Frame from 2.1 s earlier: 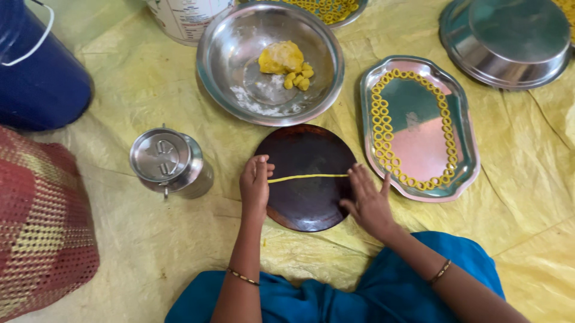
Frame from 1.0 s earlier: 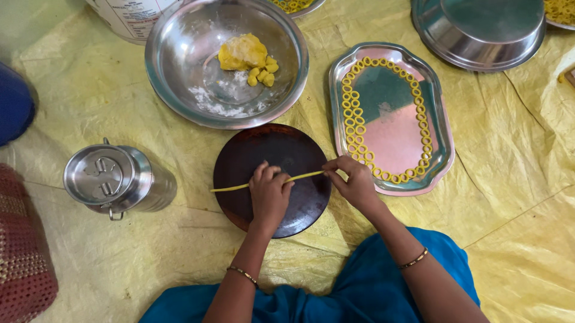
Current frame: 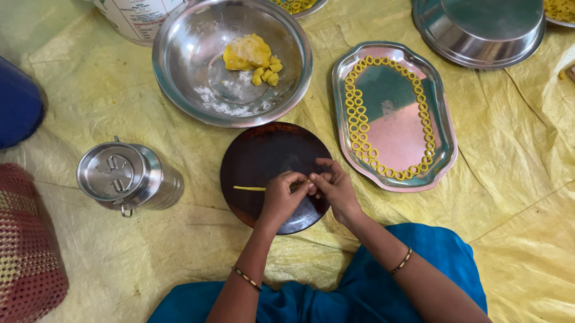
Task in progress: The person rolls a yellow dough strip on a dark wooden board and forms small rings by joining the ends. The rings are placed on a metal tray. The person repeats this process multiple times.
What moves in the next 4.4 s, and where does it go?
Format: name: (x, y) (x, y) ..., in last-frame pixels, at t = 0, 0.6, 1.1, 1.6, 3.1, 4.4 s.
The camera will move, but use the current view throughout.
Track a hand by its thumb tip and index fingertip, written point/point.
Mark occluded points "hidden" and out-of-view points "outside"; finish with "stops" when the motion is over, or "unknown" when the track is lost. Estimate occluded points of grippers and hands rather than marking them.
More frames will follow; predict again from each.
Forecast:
yellow dough strip: (261, 189) (255, 189) (254, 189) (293, 189) (255, 190) (251, 188)
left hand: (312, 184)/(307, 183) (295, 171)/(302, 178) (297, 173)/(304, 178) (297, 174)/(302, 184) (305, 178)/(303, 182) (304, 187)/(304, 189)
right hand: (312, 176)/(315, 163) (311, 177)/(310, 168) (308, 180)/(310, 177) (313, 179)/(315, 174) (313, 184)/(307, 177) (308, 189)/(304, 186)

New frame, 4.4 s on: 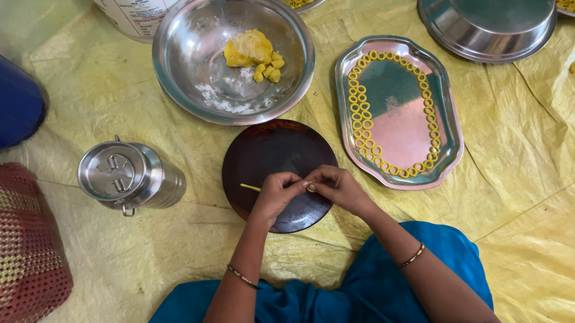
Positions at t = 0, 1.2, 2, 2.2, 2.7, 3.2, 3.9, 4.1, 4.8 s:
small yellow dough ring: (311, 188) (312, 183) (316, 180) (311, 177) (294, 167) (294, 168) (292, 164) stops
left hand: (306, 184)/(307, 186) (310, 181)/(308, 177) (312, 180)/(315, 180) (307, 176)/(312, 173) (291, 171)/(297, 164) (290, 168)/(297, 163) (285, 167)/(290, 166) (291, 169)/(293, 161) (279, 164)/(287, 167)
right hand: (311, 187)/(307, 184) (315, 179)/(314, 158) (321, 177)/(323, 154) (325, 170)/(330, 150) (304, 188)/(306, 170) (301, 195)/(301, 174) stops

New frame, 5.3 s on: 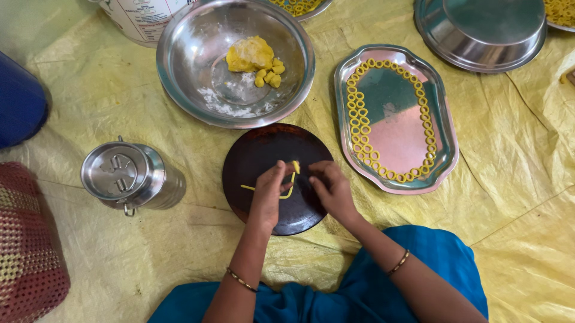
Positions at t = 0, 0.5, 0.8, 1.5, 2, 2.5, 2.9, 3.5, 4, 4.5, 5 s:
small yellow dough ring: (296, 167) (305, 179) (312, 178) (314, 175) (309, 175) (307, 174) (307, 172) (309, 174) (301, 172) stops
left hand: (281, 164)/(294, 167) (309, 183)/(302, 183) (315, 185)/(306, 183) (309, 181)/(311, 176) (304, 180)/(307, 178) (300, 178)/(304, 178) (301, 176)/(306, 176) (306, 180)/(308, 177) (301, 177)/(303, 174) (296, 176)/(300, 172) (298, 175)/(300, 174)
right hand: (311, 180)/(312, 169) (314, 176)/(307, 184) (319, 171)/(313, 178) (320, 173)/(315, 171) (317, 176)/(317, 166) (311, 184)/(312, 176) (312, 182)/(315, 175) (310, 182)/(314, 176) (307, 187)/(305, 172) (326, 171)/(324, 165) (324, 172)/(321, 167)

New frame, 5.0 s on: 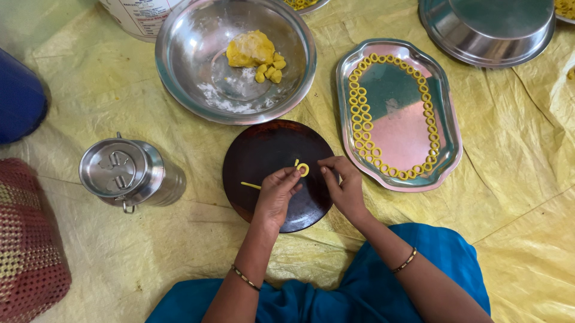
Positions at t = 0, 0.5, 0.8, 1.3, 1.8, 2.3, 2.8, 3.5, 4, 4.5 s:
left hand: (299, 171)/(301, 171) (302, 174)/(306, 171) (304, 176)/(307, 171) (302, 173)/(306, 175) (298, 172)/(304, 174) (301, 174)/(305, 172) (304, 176)/(308, 174) (301, 174)/(305, 174) (305, 177)/(304, 177) (312, 184)/(307, 182)
right hand: (325, 169)/(322, 164) (321, 170)/(317, 162) (321, 170)/(315, 164) (317, 172)/(312, 167) (317, 172)/(311, 167) (315, 175)/(310, 169) (310, 181)/(309, 169) (320, 179)/(306, 168) (316, 175)/(312, 161) (323, 170)/(307, 171)

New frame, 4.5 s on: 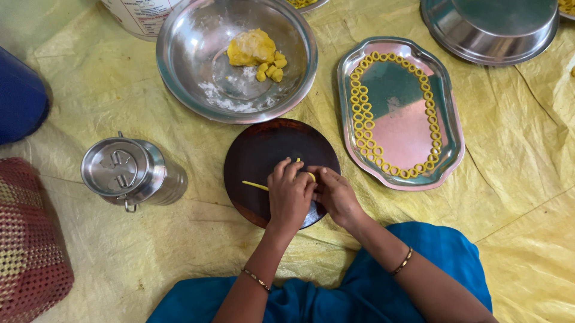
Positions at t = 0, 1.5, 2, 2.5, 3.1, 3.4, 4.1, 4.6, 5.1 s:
small yellow dough ring: (311, 178) (304, 176) (303, 178) (301, 171) (301, 167) (301, 168) (301, 168) (308, 182) (314, 181)
left hand: (313, 182)/(308, 181) (301, 173)/(302, 167) (299, 172)/(300, 168) (297, 172)/(295, 163) (295, 170)/(294, 161) (295, 170)/(295, 161) (297, 170)/(297, 162) (305, 179)/(306, 169) (306, 178)/(306, 170)
right hand: (324, 168)/(308, 170) (314, 177)/(309, 171) (313, 179)/(305, 168) (313, 183)/(304, 171) (315, 182)/(310, 166) (318, 179)/(312, 165) (319, 180)/(315, 169) (316, 176)/(309, 174) (319, 180)/(318, 174)

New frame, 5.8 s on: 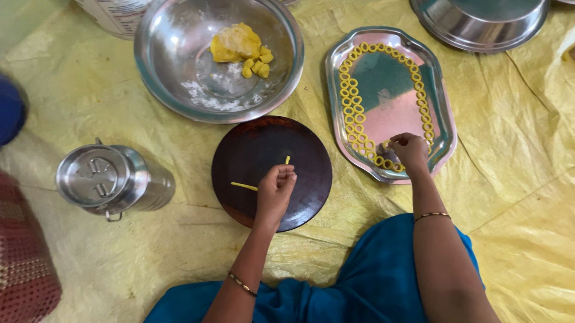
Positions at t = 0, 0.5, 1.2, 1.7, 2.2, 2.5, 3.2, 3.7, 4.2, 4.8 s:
yellow dough strip: (251, 188) (251, 188) (251, 188) (251, 188) (251, 188) (251, 188) (273, 191) (276, 188) (276, 186) (292, 177)
small yellow dough ring: (387, 144) (403, 145) (388, 143) (379, 149) (371, 144) stops
left hand: (295, 176)/(295, 168) (291, 175)/(292, 170) (291, 175)/(292, 170) (290, 175)/(292, 170) (260, 161)/(260, 156) (259, 158)/(259, 153) (265, 159)/(264, 154) (266, 160)/(264, 153) (267, 173)/(262, 162) (296, 188)/(291, 174)
right hand: (385, 141)/(390, 137) (401, 138)/(402, 134) (376, 145)/(383, 139) (378, 144)/(379, 141) (378, 142)/(386, 140) (356, 128)/(356, 125) (300, 162)/(298, 157) (318, 178)/(315, 171) (321, 173)/(316, 161) (319, 170)/(319, 164)

